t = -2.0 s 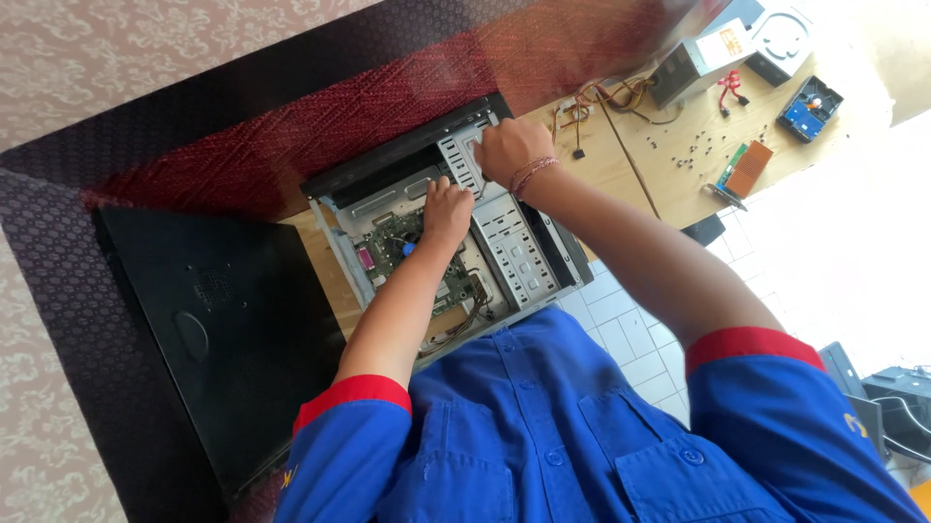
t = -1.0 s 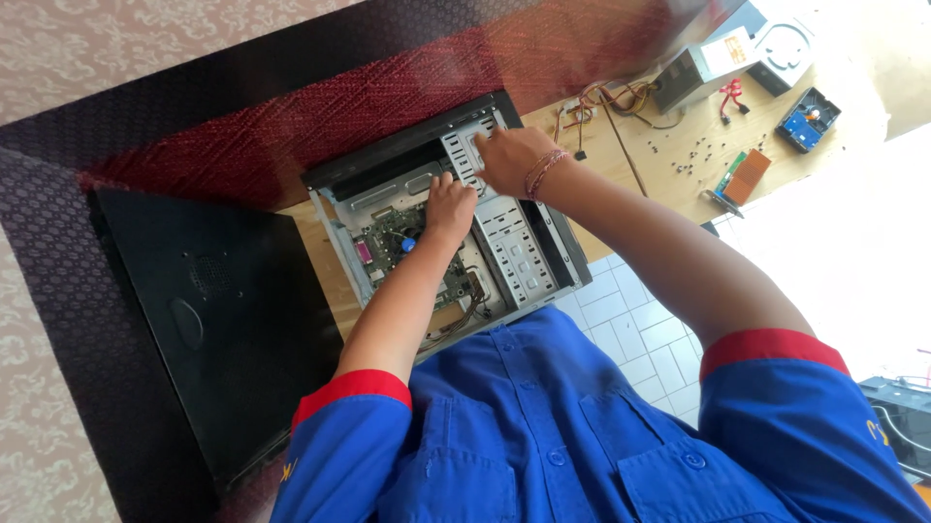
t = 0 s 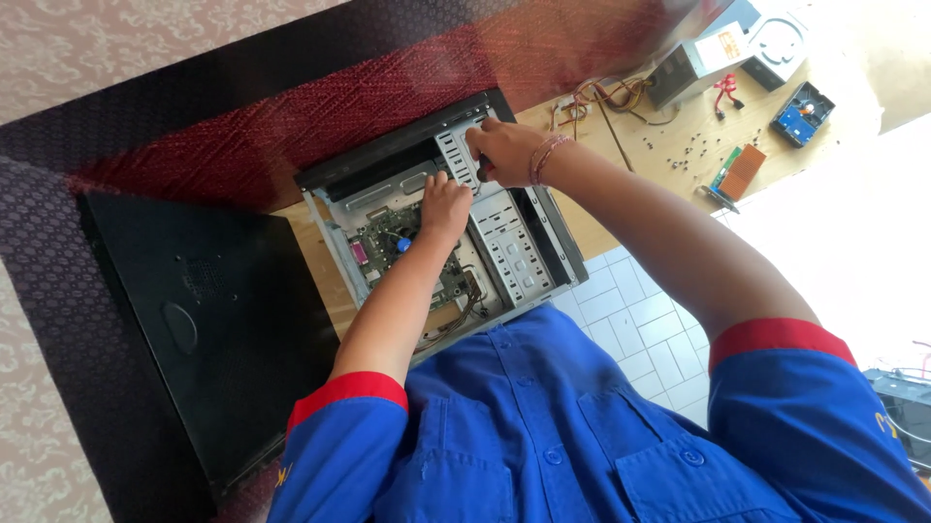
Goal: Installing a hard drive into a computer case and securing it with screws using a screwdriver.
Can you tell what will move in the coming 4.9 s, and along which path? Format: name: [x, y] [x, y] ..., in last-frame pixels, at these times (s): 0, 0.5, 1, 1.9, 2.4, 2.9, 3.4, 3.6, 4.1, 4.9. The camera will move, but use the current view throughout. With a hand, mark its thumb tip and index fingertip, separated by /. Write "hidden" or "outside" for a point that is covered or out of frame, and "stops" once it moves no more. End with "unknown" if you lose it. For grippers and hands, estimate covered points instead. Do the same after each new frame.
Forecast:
black and red handled screwdriver: [483, 166] [472, 179] [483, 173] [479, 177] [479, 173] [477, 171] [494, 136] [579, 99] [620, 314] [609, 237]
left hand: [465, 183]/[462, 201] [466, 186]/[463, 198] [464, 187]/[461, 200] [465, 184]/[460, 203] [466, 184]/[463, 202] [466, 184]/[462, 199] [456, 210]/[468, 185] [465, 211]/[478, 185] [473, 221]/[477, 194] [438, 250]/[435, 224]
right hand: [491, 177]/[480, 156] [494, 178]/[469, 164] [483, 156]/[504, 149] [495, 169]/[483, 162] [489, 177]/[487, 166] [481, 173]/[487, 160] [487, 144]/[503, 137] [576, 113]/[584, 104] [596, 326]/[601, 328] [599, 259]/[603, 262]

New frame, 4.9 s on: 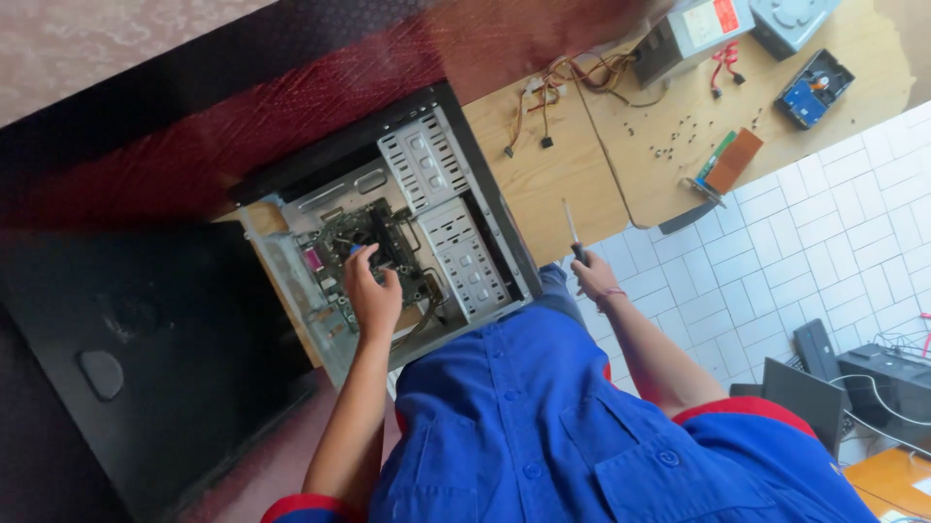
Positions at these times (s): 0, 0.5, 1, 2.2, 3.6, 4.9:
black and red handled screwdriver: [576, 244] [550, 219] [525, 220] stops
hard drive with blue circuit board: [813, 89] [813, 89] [813, 89] [808, 90] [426, 274] [368, 209]
left hand: [385, 270]/[379, 244] [527, 248]/[517, 209] [561, 272]/[505, 214] [562, 245]/[503, 214] [424, 288]/[413, 266] [366, 217]/[363, 203]
right hand: [568, 265]/[573, 265] [555, 239]/[564, 220] [753, 130]/[774, 119] [843, 96]/[790, 71] [436, 266]/[449, 243] [467, 292]/[467, 285]

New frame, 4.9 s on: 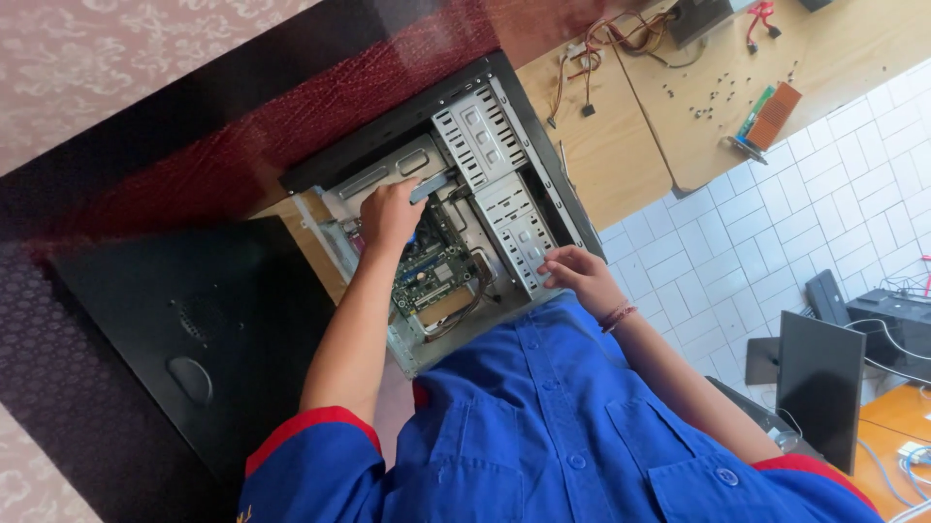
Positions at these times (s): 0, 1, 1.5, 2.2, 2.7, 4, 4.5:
hard drive with blue circuit board: [425, 189] [445, 170] stops
left hand: [425, 197]/[419, 183] [453, 176]/[449, 158] stops
right hand: [545, 265]/[543, 258] [578, 230]/[575, 228] stops

